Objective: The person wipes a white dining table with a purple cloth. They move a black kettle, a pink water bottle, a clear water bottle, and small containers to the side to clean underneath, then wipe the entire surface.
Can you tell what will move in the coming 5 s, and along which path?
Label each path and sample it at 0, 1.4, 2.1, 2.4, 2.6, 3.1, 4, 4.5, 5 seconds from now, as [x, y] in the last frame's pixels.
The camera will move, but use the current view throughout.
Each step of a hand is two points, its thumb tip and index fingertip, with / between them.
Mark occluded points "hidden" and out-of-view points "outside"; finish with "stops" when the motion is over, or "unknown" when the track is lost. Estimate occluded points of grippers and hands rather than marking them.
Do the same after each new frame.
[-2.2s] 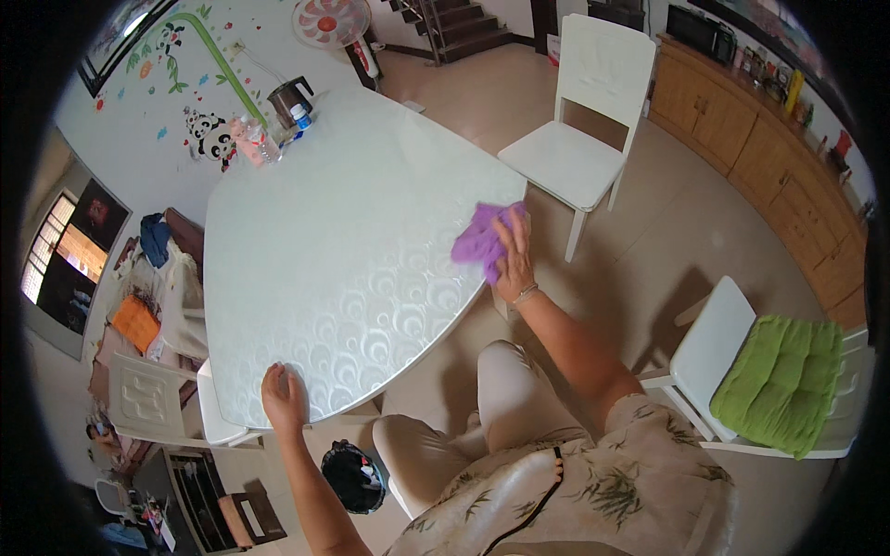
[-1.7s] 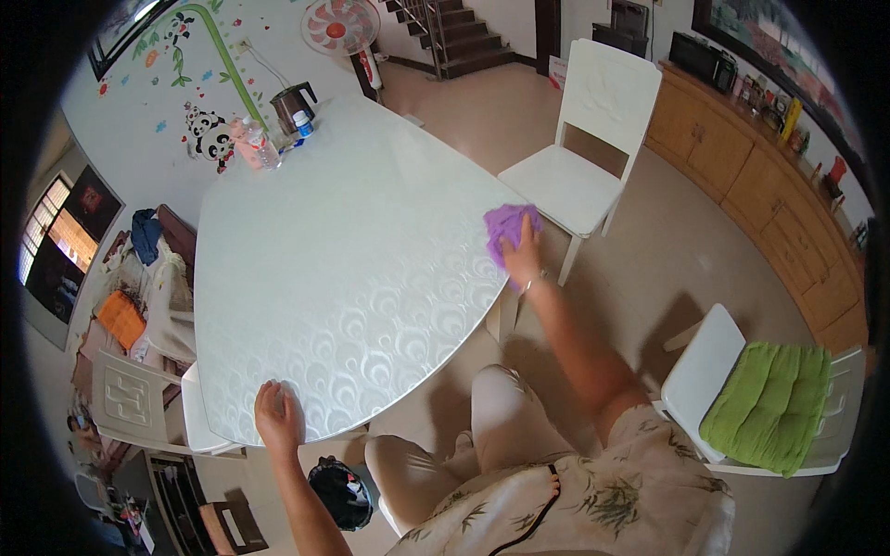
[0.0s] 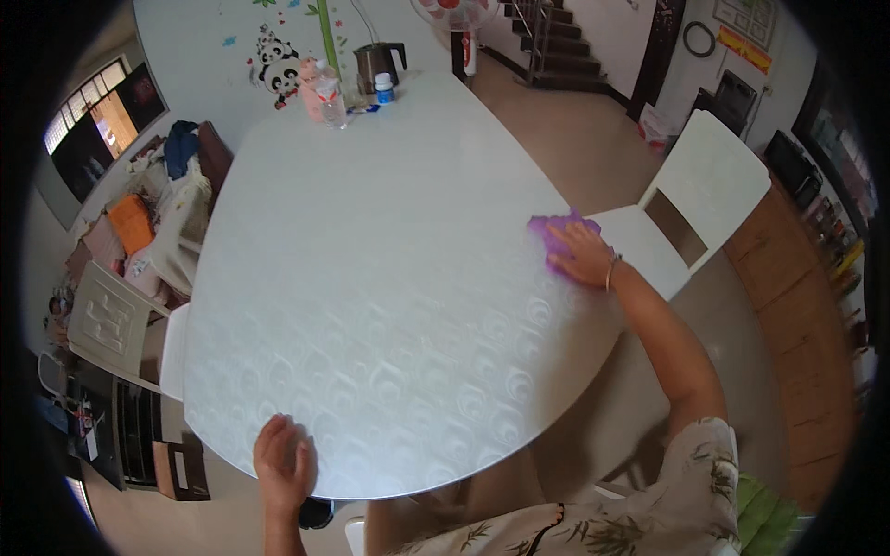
purple cloth: [563, 239] [322, 251] [491, 281] [543, 332] [567, 269] [538, 312] [508, 276] [594, 289] [492, 371]
left hand: [302, 447]/[294, 431] [307, 440]/[298, 428] [302, 430]/[293, 418] [304, 432]/[296, 421] [303, 431]/[295, 419] [301, 434]/[292, 424] [302, 429]/[295, 418] [304, 425]/[298, 414] [305, 437]/[295, 425]
right hand: [549, 262]/[550, 228] [287, 282]/[291, 252] [449, 308]/[460, 265] [520, 367]/[514, 321] [523, 280]/[538, 244] [518, 345]/[518, 298] [471, 307]/[490, 260] [548, 305]/[568, 268] [473, 406]/[454, 365]

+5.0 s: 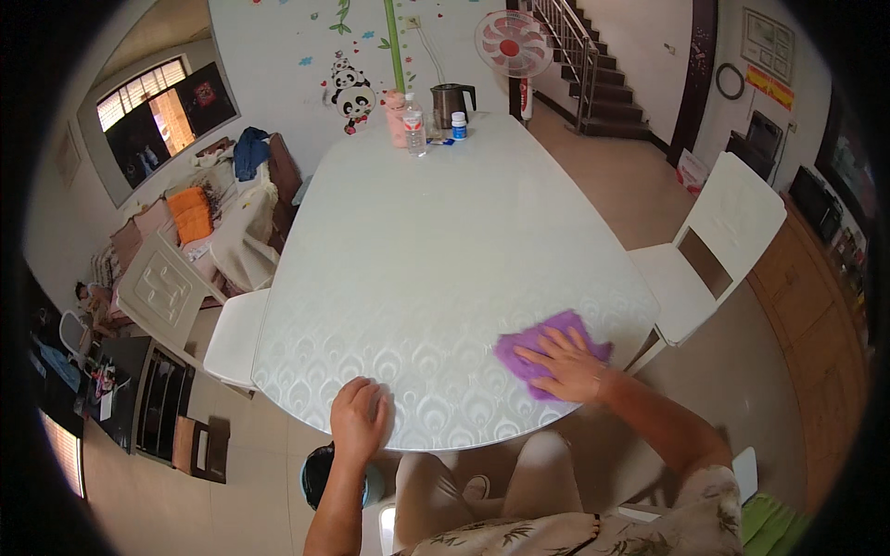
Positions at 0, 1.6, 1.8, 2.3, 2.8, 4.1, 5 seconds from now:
purple cloth: [552, 353] [624, 281] [583, 341] [587, 334] [618, 311] [601, 234] [591, 295]
left hand: [382, 399]/[375, 388] [373, 397]/[367, 388] [375, 394]/[369, 385] [361, 388]/[356, 382] [363, 386]/[358, 381] [364, 406]/[357, 396] [367, 389]/[363, 381]
right hand: [534, 383]/[521, 348] [604, 290]/[617, 266] [549, 370]/[559, 330] [548, 352]/[561, 315] [602, 314]/[615, 293] [592, 220]/[605, 226] [570, 317]/[571, 287]

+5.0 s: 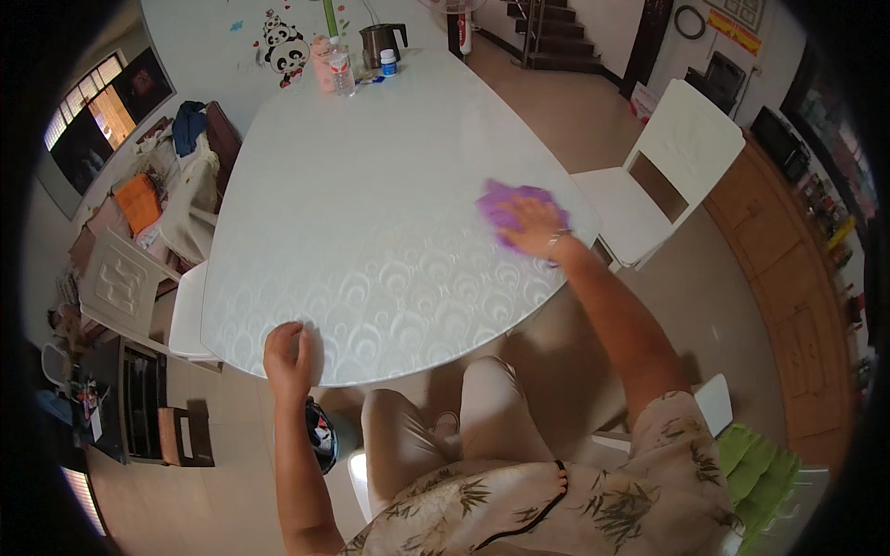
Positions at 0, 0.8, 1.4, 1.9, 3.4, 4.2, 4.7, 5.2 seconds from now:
purple cloth: [521, 214] [513, 280] [404, 330] [382, 340] [293, 361] [240, 340] [282, 356] [228, 310]
left hand: [302, 335]/[297, 328] [302, 330]/[298, 326] [302, 328]/[299, 326] [301, 337]/[299, 330] [304, 389]/[299, 357] [252, 356]/[241, 333] [299, 356]/[254, 349] [224, 307]/[217, 305]
right hand: [501, 237]/[500, 207] [523, 320]/[499, 285] [385, 372]/[361, 333] [373, 346]/[359, 301] [505, 268]/[509, 253] [506, 270]/[510, 254] [508, 272]/[510, 256] [517, 276]/[519, 261]

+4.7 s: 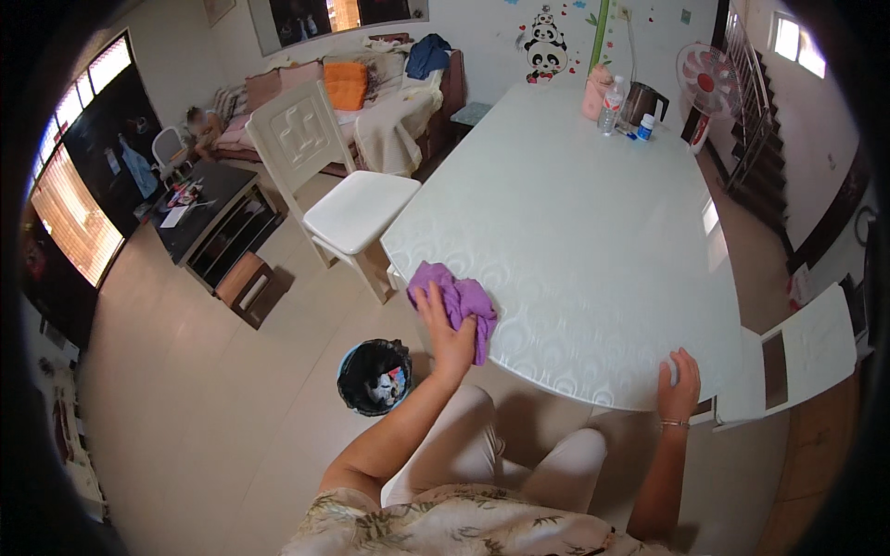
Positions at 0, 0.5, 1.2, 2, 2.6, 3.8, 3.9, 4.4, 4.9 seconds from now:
purple cloth: [453, 306] [410, 231] [430, 209] [494, 262] [517, 219] [574, 297] [583, 263] [536, 251] [555, 251]
left hand: [467, 317]/[432, 281] [410, 226]/[401, 219] [431, 207]/[421, 193] [495, 282]/[516, 258] [529, 238]/[536, 212] [577, 322]/[598, 294] [599, 283]/[603, 255] [545, 271]/[548, 237] [564, 274]/[570, 243]
right hand: [665, 367]/[674, 355] [669, 374]/[678, 363] [667, 381]/[677, 370] [665, 378]/[675, 366] [655, 377]/[669, 354] [647, 365]/[660, 343] [649, 360]/[661, 339] [649, 364]/[662, 345] [654, 367]/[668, 348]

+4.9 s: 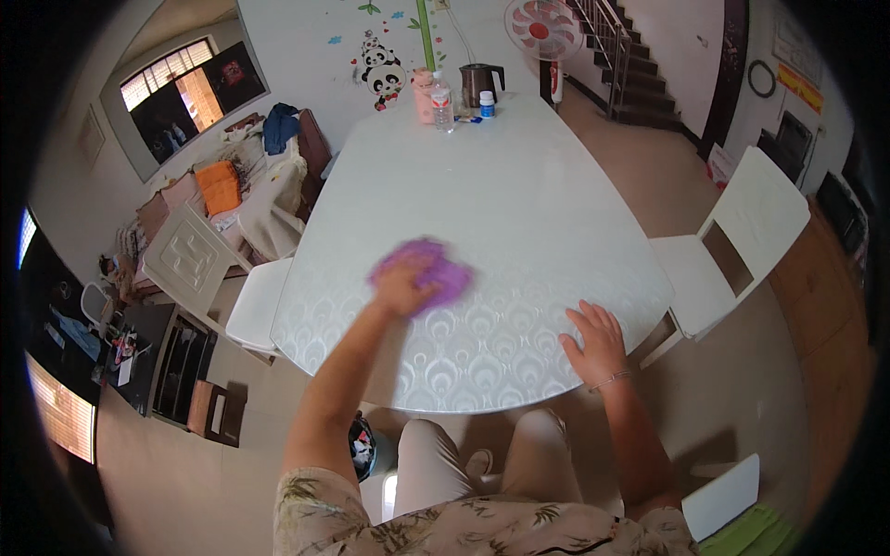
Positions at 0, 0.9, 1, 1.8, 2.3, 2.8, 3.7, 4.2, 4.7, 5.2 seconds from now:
purple cloth: [423, 275] [451, 216] [470, 223] [478, 261] [489, 186] [480, 209] [373, 231] [358, 222] [503, 259] [504, 204]
left hand: [439, 293]/[435, 259] [476, 223]/[455, 203] [498, 230]/[476, 208] [468, 316]/[458, 278] [481, 209]/[473, 192] [472, 248]/[465, 223] [359, 253]/[356, 241] [353, 254]/[346, 236] [410, 358]/[409, 318] [412, 363]/[402, 328]
right hand: [566, 338]/[573, 313] [565, 348]/[573, 320] [567, 346]/[574, 319] [498, 293]/[485, 272] [497, 205]/[495, 192] [491, 238]/[489, 220] [382, 252]/[375, 238] [365, 242]/[361, 229] [527, 273]/[525, 251] [497, 211]/[498, 198]

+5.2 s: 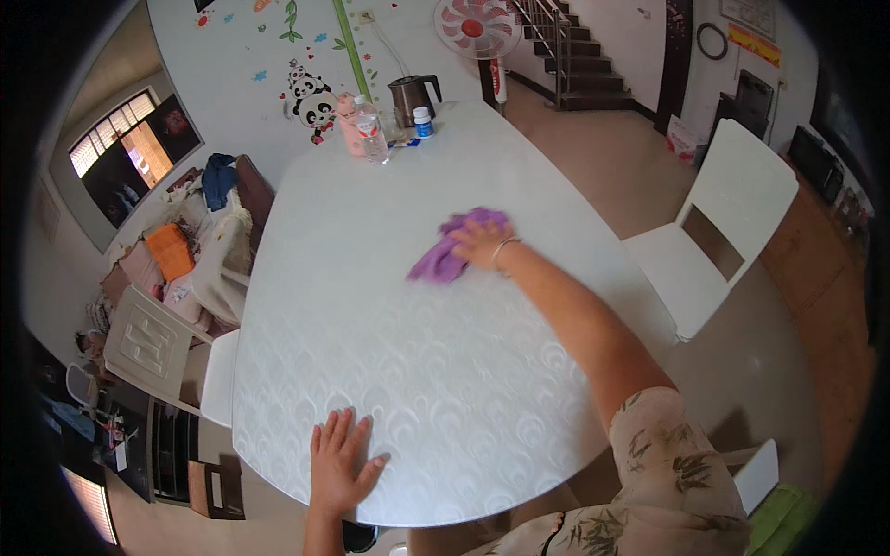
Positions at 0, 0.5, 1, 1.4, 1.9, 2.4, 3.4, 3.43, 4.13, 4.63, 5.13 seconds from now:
purple cloth: [460, 242] [547, 208] [631, 294] [563, 379] [542, 425] [529, 447] [606, 399] [617, 390] [582, 240] [594, 247] [582, 383]
left hand: [384, 461]/[365, 423] [382, 463]/[360, 425] [381, 444]/[362, 409] [372, 443]/[353, 416] [372, 445]/[354, 422] [371, 442]/[356, 420] [369, 440]/[356, 420] [368, 441]/[356, 422] [378, 454]/[364, 433] [384, 450]/[368, 429] [377, 442]/[366, 427]
right hand: [453, 253]/[452, 235] [543, 216]/[553, 199] [640, 313]/[644, 290] [570, 398]/[567, 365] [553, 445]/[542, 409] [542, 476]/[521, 453] [611, 423]/[608, 396] [616, 419]/[612, 391] [572, 251]/[584, 224] [606, 258]/[619, 230] [547, 414]/[564, 367]

